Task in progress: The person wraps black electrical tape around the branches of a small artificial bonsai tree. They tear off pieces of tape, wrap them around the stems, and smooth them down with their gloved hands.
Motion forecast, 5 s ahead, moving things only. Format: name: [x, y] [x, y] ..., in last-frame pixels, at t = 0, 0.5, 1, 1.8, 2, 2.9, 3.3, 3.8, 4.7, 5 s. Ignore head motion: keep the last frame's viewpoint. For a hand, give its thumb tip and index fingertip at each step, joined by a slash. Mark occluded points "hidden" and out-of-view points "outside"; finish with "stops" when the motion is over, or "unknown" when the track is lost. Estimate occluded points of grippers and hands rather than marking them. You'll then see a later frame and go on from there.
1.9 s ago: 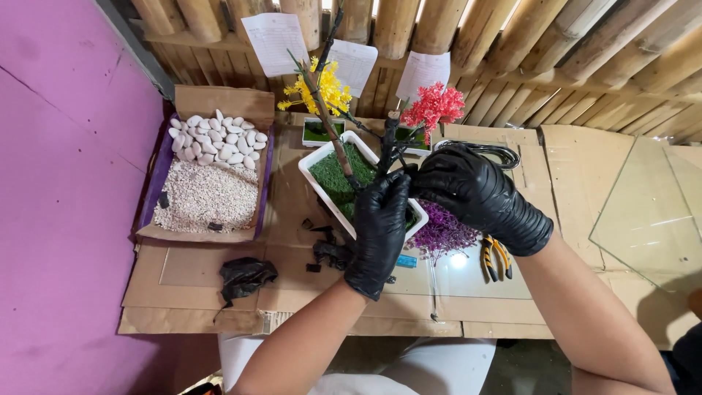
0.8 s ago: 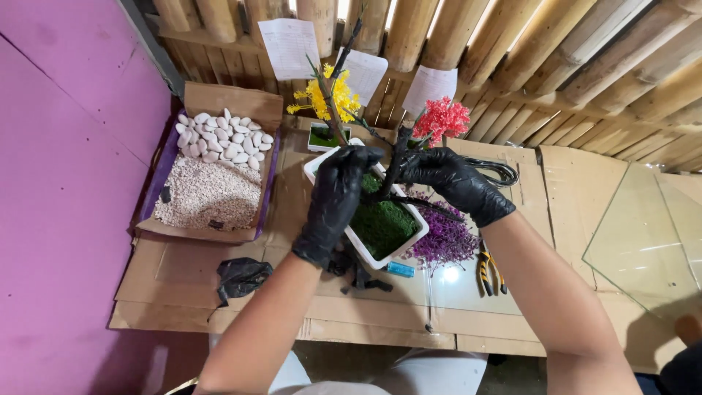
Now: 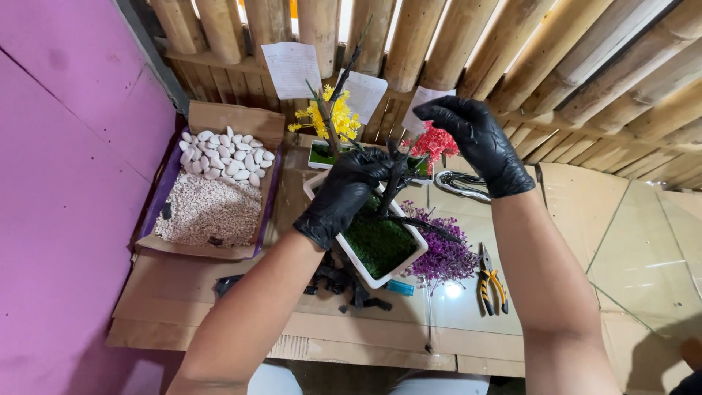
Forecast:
blue lighter: [399, 287] [399, 287] [399, 287] [399, 287] [399, 287] [399, 287] [399, 287] [399, 287] [499, 272] [453, 199]
strip of black tape: [401, 151] [403, 164] [409, 180] [408, 172] [406, 169] [405, 164] [412, 176] stops
left hand: [402, 184]/[407, 164] [400, 151]/[399, 154] [407, 166]/[407, 173] [395, 166]/[393, 163] [400, 169]/[401, 176] [411, 171]/[404, 169] [414, 177]/[412, 179] [412, 175]/[405, 172] [399, 167]/[398, 176] [401, 181]/[402, 174]
right hand: [424, 109]/[415, 109] [401, 166]/[403, 160] [416, 203]/[414, 201] [410, 193]/[411, 186] [401, 179]/[403, 171] [403, 166]/[400, 154] [406, 182]/[410, 176] [445, 310]/[440, 309] [496, 279]/[487, 257] [436, 198]/[447, 188]

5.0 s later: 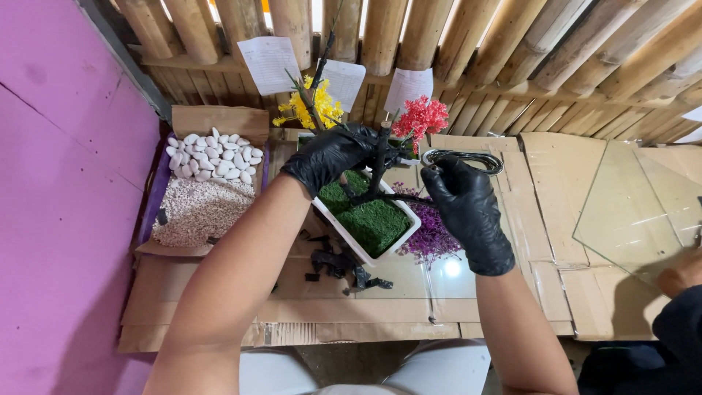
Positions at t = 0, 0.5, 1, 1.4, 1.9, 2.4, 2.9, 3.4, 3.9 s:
blue lighter: [435, 171] [423, 171] [418, 171] [419, 172] [392, 202] [398, 200] hidden hidden hidden
left hand: [384, 156]/[384, 150] [386, 145]/[385, 146] [387, 141]/[386, 143] [392, 139]/[391, 140] [387, 152]/[386, 149] [346, 163]/[356, 153] [305, 164]/[307, 164] [318, 163]/[321, 160] [312, 168]/[321, 166]
right hand: [418, 170]/[429, 160] [408, 175]/[419, 161] [402, 177]/[417, 164] [409, 190]/[422, 143] [387, 221]/[402, 177] [385, 203]/[395, 168] [400, 271]/[399, 259] [399, 249]/[405, 251] [406, 237]/[415, 237]

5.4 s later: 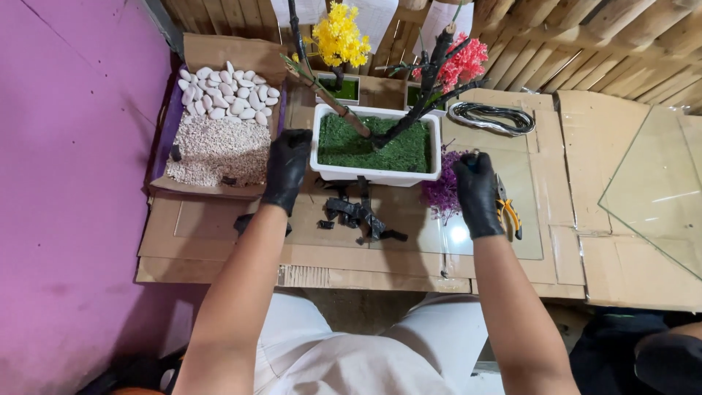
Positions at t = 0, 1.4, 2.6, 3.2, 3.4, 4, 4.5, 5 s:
long strip of black tape: [365, 208] [375, 203] [398, 189] [406, 185] [406, 180] [378, 195] [373, 216] [368, 222]
left hand: [311, 127]/[309, 130] [323, 213]/[334, 199] [337, 174]/[345, 147] [384, 218]/[384, 207] [362, 207]/[364, 199] [353, 185]/[361, 179] [344, 194]/[345, 187] [339, 188]/[337, 179]
right hand: [449, 163]/[459, 159] [380, 195]/[385, 191] [410, 164]/[412, 152] [437, 148]/[442, 139] [456, 149]/[461, 136] [530, 204]/[553, 186] [369, 210]/[371, 198] [360, 207]/[359, 192]

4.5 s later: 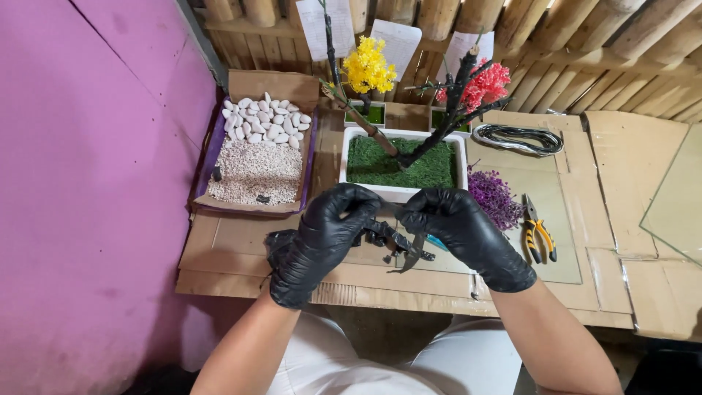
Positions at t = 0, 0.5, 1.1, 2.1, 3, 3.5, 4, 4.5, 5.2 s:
long strip of black tape: [404, 225] [400, 230] [370, 161] [342, 108] [321, 103] [335, 100] [341, 88] [339, 85] [333, 81]
left hand: [375, 204]/[376, 197] [371, 197]/[369, 188] [350, 155]/[349, 148] [327, 104]/[319, 99] [306, 99]/[300, 97] [327, 102]/[319, 99] [328, 96]/[320, 91] [339, 96]/[327, 89] [336, 94]/[327, 87]
right hand: [399, 221]/[401, 209] [391, 217]/[390, 202] [371, 161]/[374, 156] [339, 107]/[342, 99] [333, 100]/[332, 97] [350, 93]/[348, 90] [358, 85]/[349, 74] [342, 65]/[337, 61] [326, 67]/[329, 60]

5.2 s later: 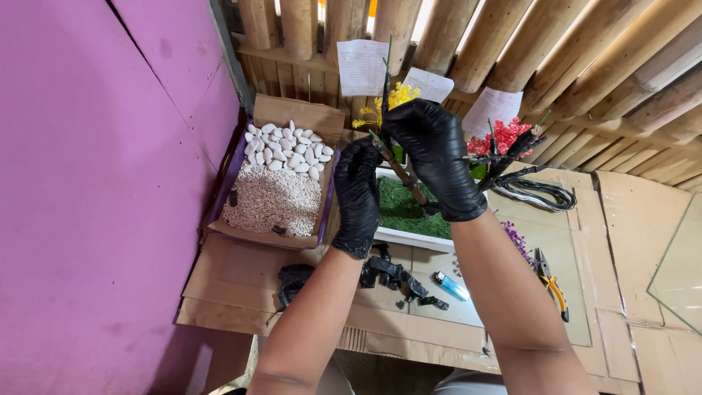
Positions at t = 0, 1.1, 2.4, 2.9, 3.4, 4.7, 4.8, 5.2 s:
long strip of black tape: [381, 134] [379, 140] [402, 154] [368, 144] [371, 148] [375, 149] [374, 149] [370, 154]
left hand: [379, 144]/[370, 136] [381, 145]/[372, 124] [373, 143]/[370, 138] [369, 143]/[363, 139] [371, 143]/[375, 123] [374, 143]/[374, 136] stops
right hand: [379, 122]/[384, 117] [370, 124]/[367, 117] [374, 203]/[375, 186] [370, 157]/[356, 142] [364, 150]/[351, 144] [357, 150]/[365, 140] [354, 151]/[363, 144] [347, 159]/[353, 156]

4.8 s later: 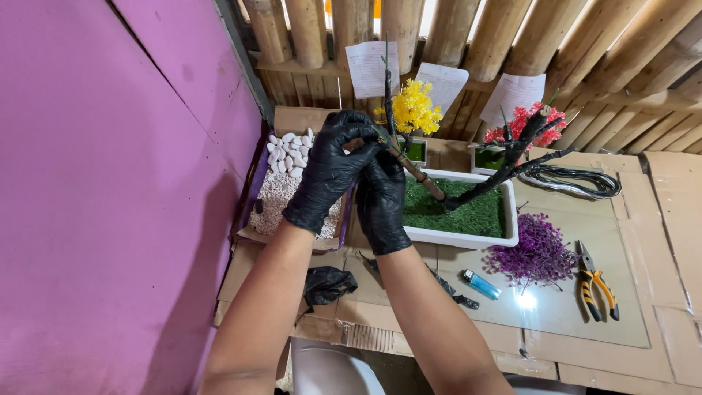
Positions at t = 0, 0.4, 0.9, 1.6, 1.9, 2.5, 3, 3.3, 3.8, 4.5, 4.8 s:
long strip of black tape: [383, 147] [380, 153] [375, 163] [375, 164] [374, 166] [375, 169] [373, 170] [376, 167] [375, 167] [386, 167] [403, 153]
left hand: [380, 139]/[380, 132] [379, 144]/[378, 135] [385, 144]/[381, 134] [389, 148]/[383, 137] [390, 150]/[393, 129] [393, 148]/[397, 131] [391, 145]/[396, 135] [392, 145]/[396, 137] [392, 145]/[390, 139] [393, 142]/[389, 127] [389, 142]/[387, 126]
right hand: [364, 152]/[373, 143] [358, 160]/[364, 156] [362, 177]/[363, 176] [357, 179]/[361, 175] [358, 181]/[362, 178] [360, 181]/[363, 181] [359, 182]/[359, 181] [363, 182]/[363, 181] [362, 181]/[363, 175] [380, 188]/[377, 188] [415, 167]/[406, 168]

